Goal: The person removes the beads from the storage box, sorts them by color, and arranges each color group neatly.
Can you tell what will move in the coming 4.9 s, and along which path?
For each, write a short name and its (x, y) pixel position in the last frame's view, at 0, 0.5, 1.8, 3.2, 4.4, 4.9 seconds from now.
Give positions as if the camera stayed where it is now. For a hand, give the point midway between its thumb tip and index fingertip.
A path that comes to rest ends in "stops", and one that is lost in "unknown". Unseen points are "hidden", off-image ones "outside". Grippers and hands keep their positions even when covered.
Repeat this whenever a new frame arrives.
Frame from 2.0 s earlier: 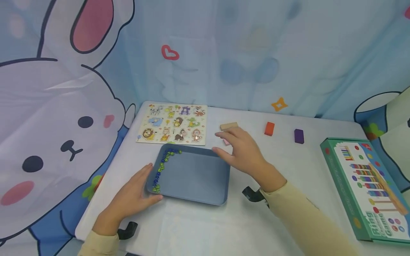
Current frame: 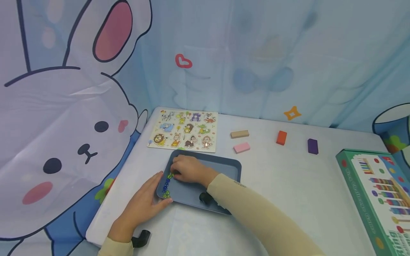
green bead: hidden (176, 169) (232, 145) (256, 170) stops
right hand: (179, 175) (182, 169) (238, 147) (262, 172) (256, 158) (228, 148)

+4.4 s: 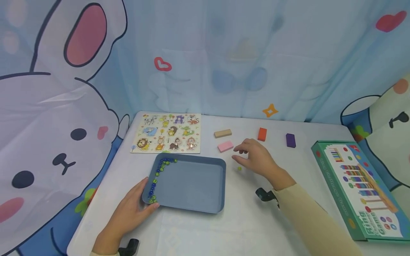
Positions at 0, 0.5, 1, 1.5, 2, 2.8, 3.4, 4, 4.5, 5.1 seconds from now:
green bead: hidden hidden hidden hidden hidden hidden (157, 175) (177, 156) (206, 145) (237, 149)
right hand: (239, 156) (212, 147) (185, 153) (166, 170) (162, 179) (161, 181) (163, 176) (183, 158) (212, 146) (242, 152)

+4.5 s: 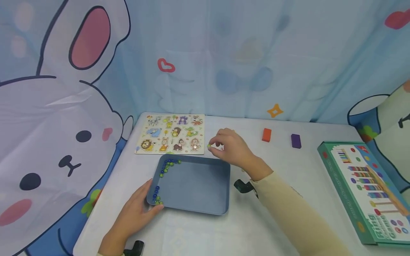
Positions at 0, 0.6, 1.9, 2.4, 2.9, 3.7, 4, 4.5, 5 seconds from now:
green bead: (209, 146) (240, 151) (249, 169) stops
right hand: (215, 148) (246, 153) (255, 171) (258, 163) (249, 155) (190, 158) (176, 169) (166, 181) (163, 185)

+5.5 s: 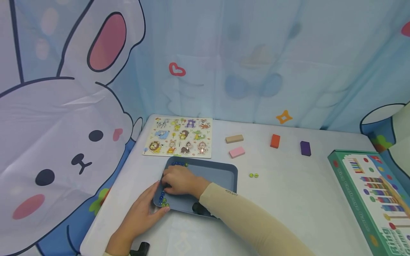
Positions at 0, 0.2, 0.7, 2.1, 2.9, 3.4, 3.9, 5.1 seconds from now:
blue bead: hidden hidden (170, 178) (225, 167) (250, 185) (251, 192) stops
right hand: (170, 188) (171, 188) (177, 181) (231, 168) (257, 188) (257, 195) (260, 191) (217, 163)

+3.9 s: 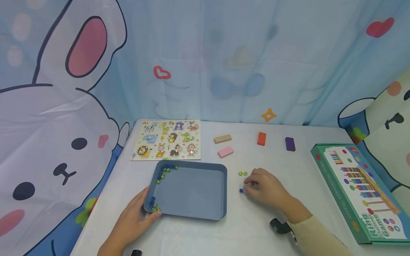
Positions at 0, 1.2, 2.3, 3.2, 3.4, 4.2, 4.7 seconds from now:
green bead: hidden hidden hidden hidden hidden (178, 167) (203, 160)
right hand: (250, 188) (206, 163) (165, 180) (165, 183) (166, 183) (185, 168) (209, 160)

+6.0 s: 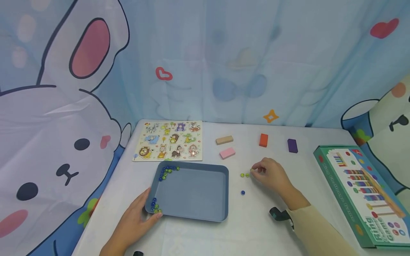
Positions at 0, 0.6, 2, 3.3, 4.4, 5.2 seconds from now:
green bead: hidden hidden hidden hidden (166, 177) (190, 164)
right hand: (258, 171) (259, 176) (209, 155) (169, 178) (173, 177) (196, 165)

